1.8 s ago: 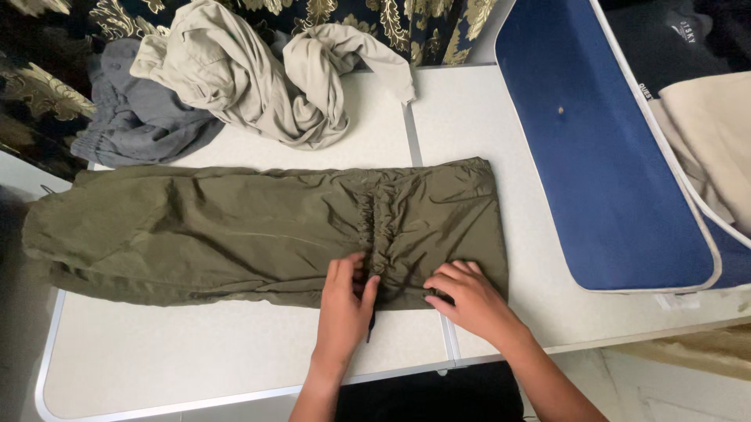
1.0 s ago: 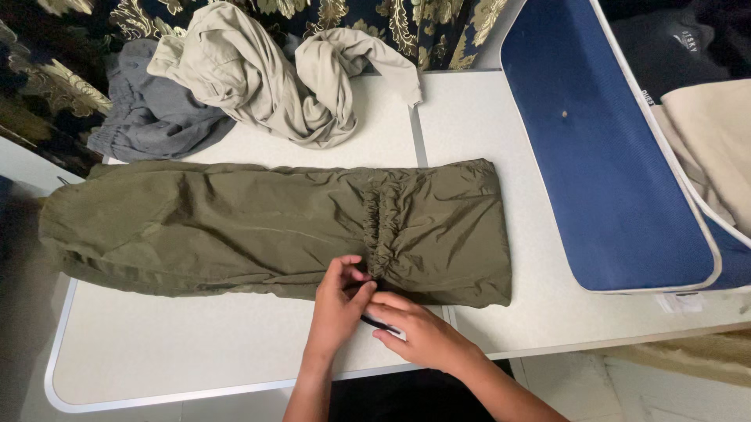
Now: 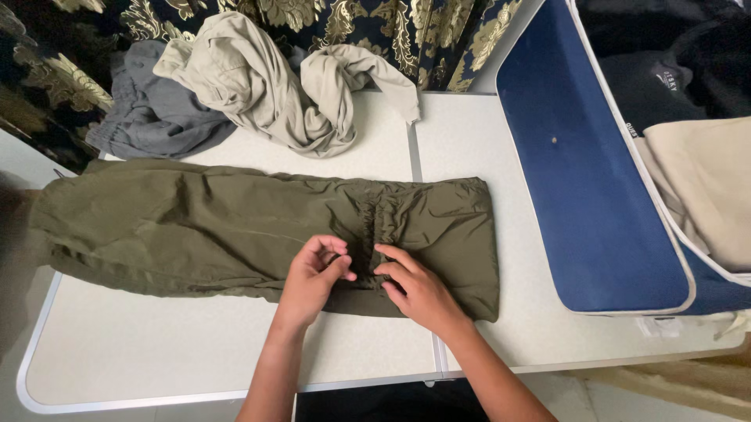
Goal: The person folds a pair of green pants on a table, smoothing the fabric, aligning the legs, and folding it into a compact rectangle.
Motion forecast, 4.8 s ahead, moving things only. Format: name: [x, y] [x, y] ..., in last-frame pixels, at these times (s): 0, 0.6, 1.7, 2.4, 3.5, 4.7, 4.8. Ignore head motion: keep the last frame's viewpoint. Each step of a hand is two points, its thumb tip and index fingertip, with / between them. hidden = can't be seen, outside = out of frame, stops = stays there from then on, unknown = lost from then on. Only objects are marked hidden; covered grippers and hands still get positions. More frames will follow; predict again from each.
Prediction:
olive green pants: [268, 239] [273, 240] [271, 242] [272, 232] [277, 239] [293, 243] [293, 245]
left hand: [346, 258]/[343, 247] [383, 236]/[383, 205] [373, 257]/[374, 242] [407, 229]/[405, 194] [467, 168]/[460, 162] [398, 260]/[375, 226] [398, 260]/[374, 226]
right hand: [385, 287]/[380, 275] [386, 287]/[383, 278] [381, 289]/[386, 268] [436, 309]/[439, 279] [486, 294]/[484, 277] [450, 294]/[471, 256] [448, 285]/[471, 248]

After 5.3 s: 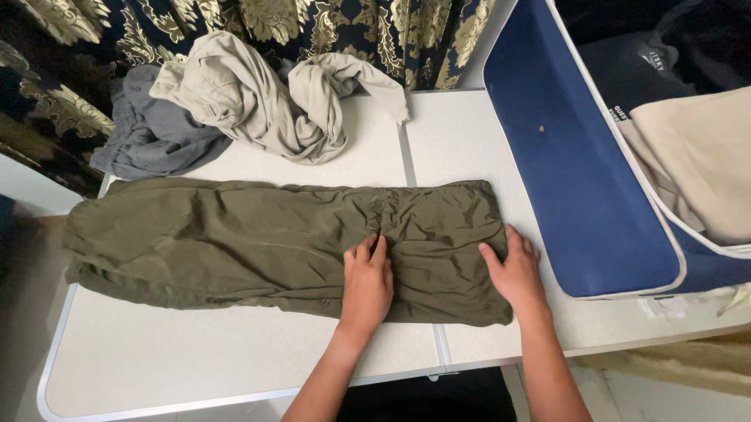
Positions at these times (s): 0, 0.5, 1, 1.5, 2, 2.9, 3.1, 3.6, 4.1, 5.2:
olive green pants: [291, 250] [299, 239] [332, 240] [338, 238] [338, 249] [340, 252] [347, 254] [343, 256] stops
left hand: [388, 261]/[380, 233] [342, 305]/[340, 287] [392, 331]/[379, 296] [343, 325]/[344, 297] [320, 332]/[312, 309] [244, 325]/[229, 308] [219, 322]/[197, 319] [139, 255]/[111, 258] [135, 261]/[95, 248] [114, 299]/[97, 288]
right hand: [483, 247]/[510, 223] [363, 261]/[359, 233] [388, 233]/[387, 222] [359, 247]/[359, 219] [390, 319]/[387, 309] [395, 293]/[412, 295] [397, 291]/[414, 292] [296, 227]/[290, 206] [276, 219]/[280, 201] [263, 201]/[284, 204]

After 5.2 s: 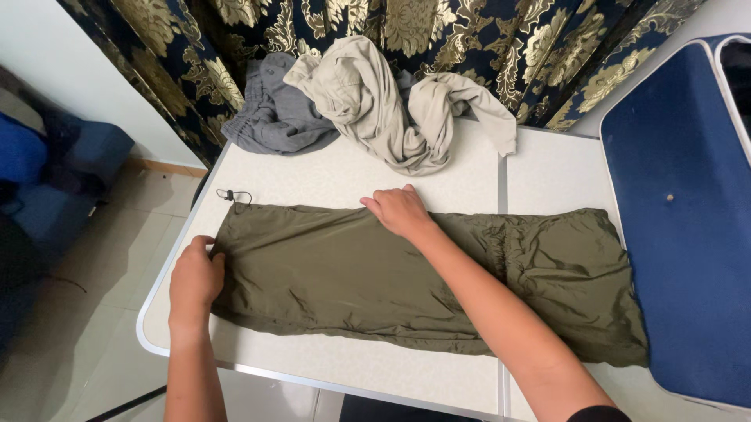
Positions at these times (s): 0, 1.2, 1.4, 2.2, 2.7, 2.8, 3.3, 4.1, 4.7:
olive green pants: [422, 278] [425, 279] [423, 277] [429, 279] [420, 275] [417, 274] [427, 274] [396, 275] [435, 284]
left hand: [219, 255]/[209, 241] [274, 218]/[268, 196] [314, 240]/[286, 212] [309, 269]/[279, 241] [449, 259]/[444, 223] [414, 249]/[405, 214] [410, 290]/[393, 250] [506, 315]/[501, 280] [509, 295]/[510, 289]
right hand: [364, 201]/[381, 208] [368, 251]/[370, 218] [370, 269]/[380, 225] [423, 280]/[447, 240] [429, 286]/[454, 252] [428, 286]/[453, 253] [464, 299]/[472, 263] [615, 316]/[608, 303] [553, 313]/[550, 266]

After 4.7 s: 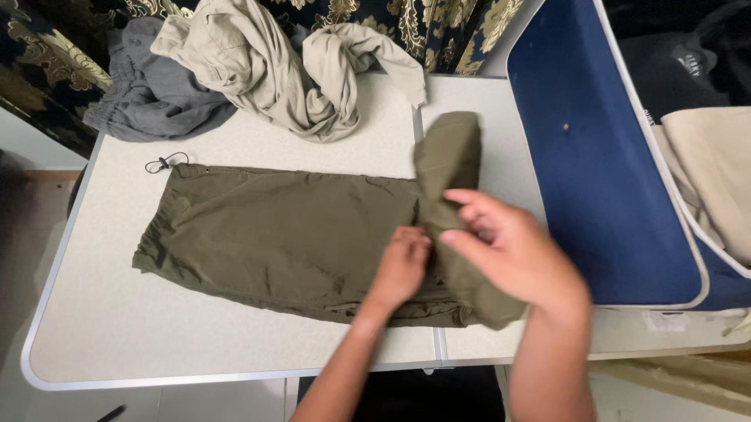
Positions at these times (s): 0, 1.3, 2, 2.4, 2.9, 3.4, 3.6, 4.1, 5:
olive green pants: [346, 240] [323, 234] [335, 217] [403, 243] [373, 239] [389, 233] [383, 234] [388, 244] [399, 236]
left hand: [425, 236]/[427, 230] [338, 315]/[342, 308] [336, 268]/[333, 251] [390, 305]/[360, 256] [401, 335]/[386, 305] [394, 226]/[389, 184] [374, 254]/[354, 209] [380, 180]/[386, 174] [406, 180]/[409, 170]
right hand: [447, 242]/[441, 198] [387, 318]/[372, 310] [437, 209]/[441, 193] [501, 260]/[517, 258] [466, 215]/[473, 210] [465, 261]/[497, 229] [463, 242]/[488, 203] [431, 284]/[449, 256] [421, 282]/[421, 270]

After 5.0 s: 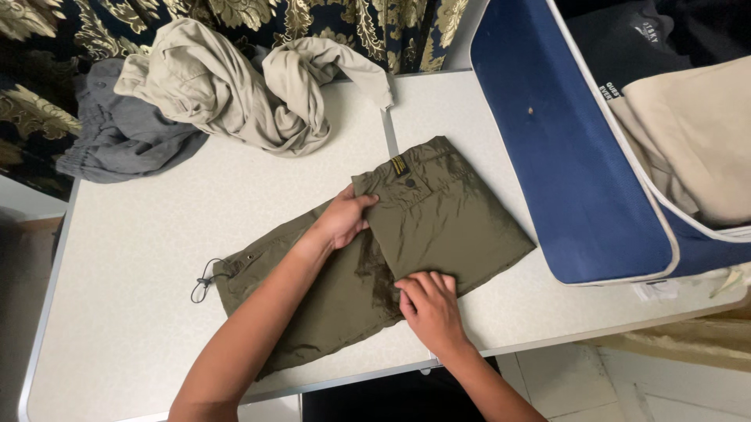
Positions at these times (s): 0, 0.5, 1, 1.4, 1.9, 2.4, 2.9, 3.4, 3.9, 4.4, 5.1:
olive green pants: [375, 252] [374, 238] [364, 232] [367, 233] [363, 231] [360, 233] [356, 233] [353, 241] [349, 237] [344, 242] [347, 248]
left hand: [375, 195]/[379, 184] [368, 168]/[384, 174] [358, 165]/[345, 161] [410, 224]/[397, 185] [347, 193]/[354, 165] [350, 197]/[353, 168] [335, 238]/[344, 223] [351, 285]/[355, 262] [367, 313]/[354, 279] [351, 311]/[356, 291] [348, 282]/[347, 252]
right hand: [403, 295]/[400, 283] [395, 309]/[388, 302] [434, 264]/[441, 233] [389, 310]/[389, 270] [391, 301]/[373, 291] [387, 292]/[379, 288] [382, 288]/[374, 280] [380, 304]/[365, 294] [374, 310]/[375, 296] [400, 297]/[398, 262] [424, 274]/[444, 231]

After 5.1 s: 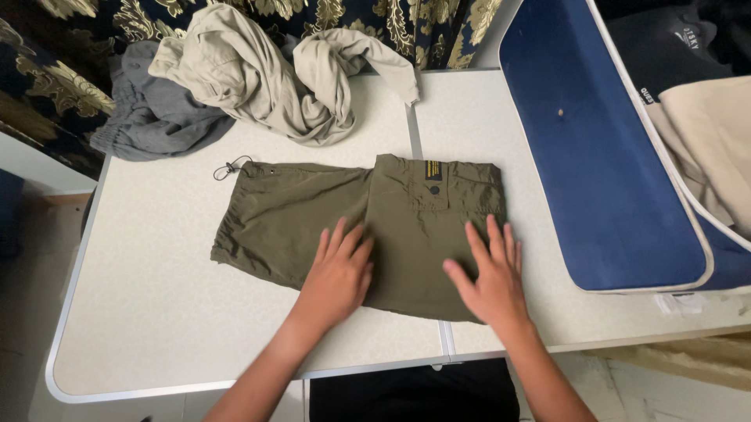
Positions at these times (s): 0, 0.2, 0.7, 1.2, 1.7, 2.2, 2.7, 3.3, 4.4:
olive green pants: [368, 234] [373, 231] [368, 234] [372, 236] [369, 240] [378, 235] [413, 243] [418, 236] [417, 244]
left hand: [368, 269]/[369, 239] [416, 197]/[418, 158] [378, 204]/[369, 163] [402, 257]/[378, 213] [422, 298]/[428, 289] [361, 293]/[344, 255] [304, 342]/[334, 308] [316, 365]/[338, 328] [370, 210]/[383, 193]
right hand: [444, 267]/[467, 224] [438, 203]/[461, 169] [429, 225]/[459, 184] [456, 294]/[440, 246] [484, 267]/[483, 262] [499, 264]/[511, 254] [394, 403]/[383, 350] [424, 336]/[415, 320] [480, 234]/[474, 203]

